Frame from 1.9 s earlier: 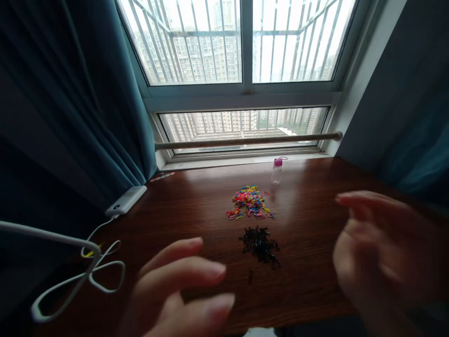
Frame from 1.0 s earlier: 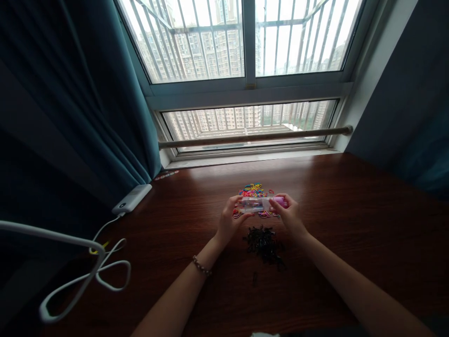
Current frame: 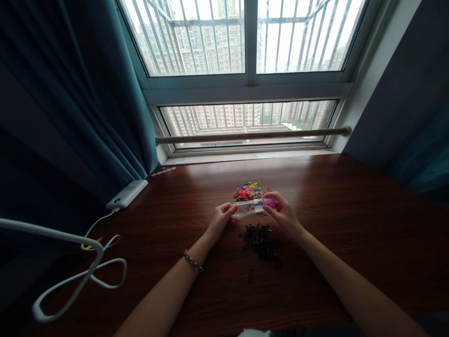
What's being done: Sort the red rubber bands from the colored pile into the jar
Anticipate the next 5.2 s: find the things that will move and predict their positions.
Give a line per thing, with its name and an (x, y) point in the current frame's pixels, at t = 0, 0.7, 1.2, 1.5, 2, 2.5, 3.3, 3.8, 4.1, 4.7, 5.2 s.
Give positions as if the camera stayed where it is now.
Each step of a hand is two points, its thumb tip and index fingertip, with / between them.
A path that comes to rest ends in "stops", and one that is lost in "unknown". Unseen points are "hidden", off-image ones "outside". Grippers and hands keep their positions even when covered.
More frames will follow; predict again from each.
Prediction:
clear plastic jar: (248, 209) (247, 205) (247, 204) (247, 204) (247, 205) (237, 192) (241, 192) (229, 217) (226, 218) (236, 221) (239, 222)
pink jar lid: (270, 203) (268, 203) (268, 205) (269, 205) (270, 202) (288, 198) stops
bunch of black rubber bands: (260, 242) (260, 242) (260, 242) (260, 242) (260, 242) (260, 242) (260, 242) (252, 235) (256, 229) (258, 216) (262, 215)
left hand: (238, 206)/(237, 212) (239, 206)/(237, 203) (239, 208)/(237, 200) (239, 209)/(236, 199) (236, 205)/(236, 205) (224, 197)/(232, 200) (237, 212)/(238, 198) (216, 224)/(222, 211) (209, 225)/(218, 211) (227, 229)/(232, 215) (233, 230)/(236, 214)
right hand: (264, 207)/(264, 197) (269, 202)/(268, 194) (267, 204)/(265, 200) (272, 199)/(268, 192) (267, 208)/(265, 197) (284, 193)/(287, 191) (258, 227)/(260, 222) (261, 242)/(258, 240) (260, 226)/(259, 226) (258, 217)/(257, 215) (257, 218)/(261, 216)

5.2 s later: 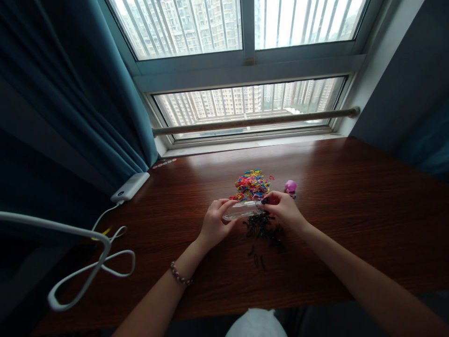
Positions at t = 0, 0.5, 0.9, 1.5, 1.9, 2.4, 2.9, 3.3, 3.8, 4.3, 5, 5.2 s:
clear plastic jar: (241, 210) (239, 207) (241, 207) (242, 207) (243, 207) (251, 203) (276, 201) (275, 200) (274, 207) (271, 211) (273, 209) (272, 207)
bunch of black rubber bands: (264, 202) (258, 200) (258, 202) (256, 203) (254, 204) (244, 219) (288, 204) (288, 205) (291, 211) (287, 214) stops
left hand: (235, 218)/(237, 202) (234, 216)/(235, 200) (235, 217)/(236, 200) (237, 218)/(237, 200) (238, 219)/(237, 200) (249, 228)/(245, 207) (255, 234)/(252, 214) (255, 220)/(255, 221) (253, 204)/(252, 203) (255, 209)/(256, 209) (256, 207)/(254, 201) (251, 203)/(249, 196)
right hand: (259, 206)/(263, 203) (263, 197)/(261, 195) (263, 199)/(264, 197) (265, 196)/(264, 191) (265, 196)/(261, 188) (250, 218)/(246, 203) (279, 207)/(273, 192) (279, 208)/(274, 194) (278, 215)/(271, 201) (274, 220)/(267, 204) (274, 218)/(269, 204) (275, 216)/(269, 202)

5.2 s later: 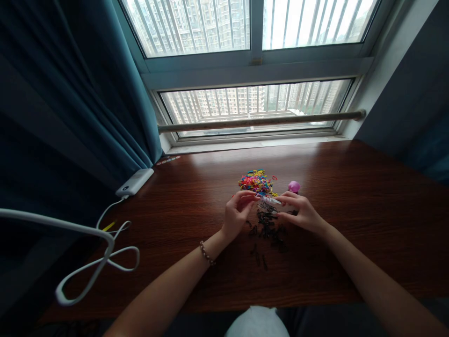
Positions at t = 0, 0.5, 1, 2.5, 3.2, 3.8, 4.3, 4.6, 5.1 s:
clear plastic jar: (276, 207) (282, 192) (281, 194) (276, 210) (275, 208) (274, 208) (267, 206) (242, 178) (245, 204)
bunch of black rubber bands: (290, 213) hidden hidden (288, 212) (288, 212) (286, 213) (266, 214) (241, 190) (230, 208)
left hand: (255, 202)/(253, 194) (253, 226)/(258, 217) (262, 215)/(268, 209) (263, 210)/(261, 205) (259, 207)/(257, 201) (256, 207)/(261, 205) (270, 222)/(267, 201) (245, 192)/(240, 181) (237, 215)/(239, 201)
right hand: (278, 215)/(273, 201) (286, 203)/(283, 188) (284, 204)/(281, 189) (278, 217)/(271, 203) (277, 217)/(271, 202) (277, 217)/(271, 202) (272, 215)/(269, 197) (281, 246)/(267, 212) (271, 228)/(267, 230)

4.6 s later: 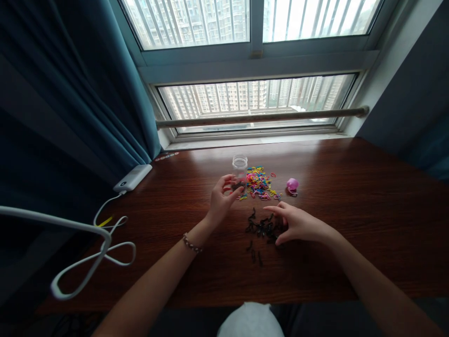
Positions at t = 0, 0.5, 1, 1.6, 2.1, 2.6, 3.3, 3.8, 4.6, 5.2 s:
clear plastic jar: (239, 174) (242, 201) (247, 211) (248, 210) (249, 210) (231, 191) (239, 196) (248, 205) (254, 208) (287, 191)
bunch of black rubber bands: (238, 186) (226, 205) (232, 213) (234, 214) (235, 213) (234, 201) (233, 204) (234, 208) (243, 212) (283, 203)
left hand: (242, 189)/(237, 178) (233, 212)/(235, 197) (239, 218)/(243, 201) (242, 219)/(244, 203) (242, 219)/(244, 202) (234, 206)/(232, 193) (236, 208)/(234, 195) (240, 214)/(240, 198) (245, 222)/(246, 203) (255, 260)/(261, 214)
right hand: (276, 243)/(264, 210) (268, 226)/(264, 227) (269, 211)/(270, 210) (270, 208)/(269, 204) (271, 205)/(270, 199) (265, 217)/(265, 217) (257, 231)/(254, 235) (274, 204)/(272, 203) (264, 217)/(267, 190) (283, 196)/(289, 187)

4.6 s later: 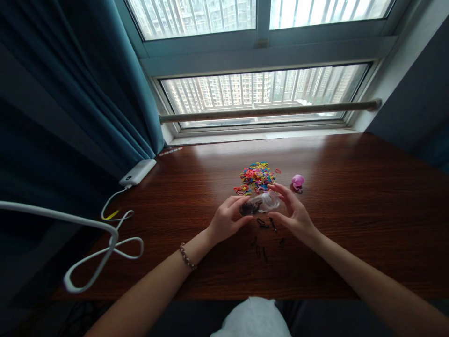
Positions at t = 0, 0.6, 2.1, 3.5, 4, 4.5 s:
clear plastic jar: (260, 204) (294, 188) (269, 217) (242, 190) stops
bunch of black rubber bands: (248, 208) (289, 200) (280, 219) (237, 201) (229, 197) (229, 197)
left hand: (251, 218)/(251, 199) (260, 256)/(266, 210) (254, 218)/(254, 218) (245, 205)/(239, 191) (239, 201)/(234, 187) (239, 201)/(235, 188)
right hand: (271, 213)/(273, 186) (290, 193)/(296, 183) (270, 223)/(263, 210) (253, 258)/(248, 260) (278, 218)/(270, 216) (274, 240)/(268, 247)

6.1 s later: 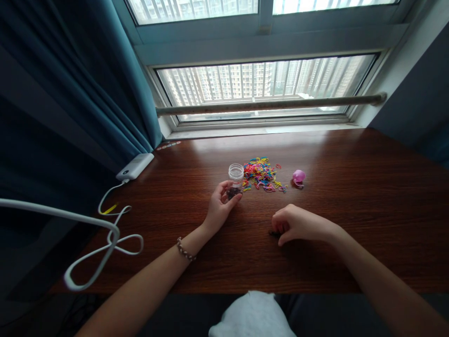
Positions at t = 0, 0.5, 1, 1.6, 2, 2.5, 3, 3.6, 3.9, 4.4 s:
clear plastic jar: (235, 181) (241, 186) (252, 197) (254, 199) (256, 200) (267, 203) (324, 165) (320, 168) stops
bunch of black rubber bands: (234, 192) (234, 196) (238, 201) (241, 202) (242, 203) (258, 211) (317, 174) (312, 178) stops
left hand: (240, 195)/(234, 184) (244, 199)/(238, 186) (248, 206)/(246, 191) (250, 208)/(249, 192) (251, 210)/(250, 193) (261, 224)/(264, 202) (251, 211)/(251, 193) (250, 210)/(250, 195) (250, 208)/(249, 194) (242, 200)/(244, 194)
right hand: (281, 247)/(280, 237) (278, 232)/(275, 234) (283, 197)/(283, 195) (277, 201)/(275, 197) (280, 196)/(277, 196) (265, 218)/(262, 202) (319, 168)/(329, 162) (314, 172)/(323, 166) (307, 173)/(339, 165) (282, 192)/(276, 190)

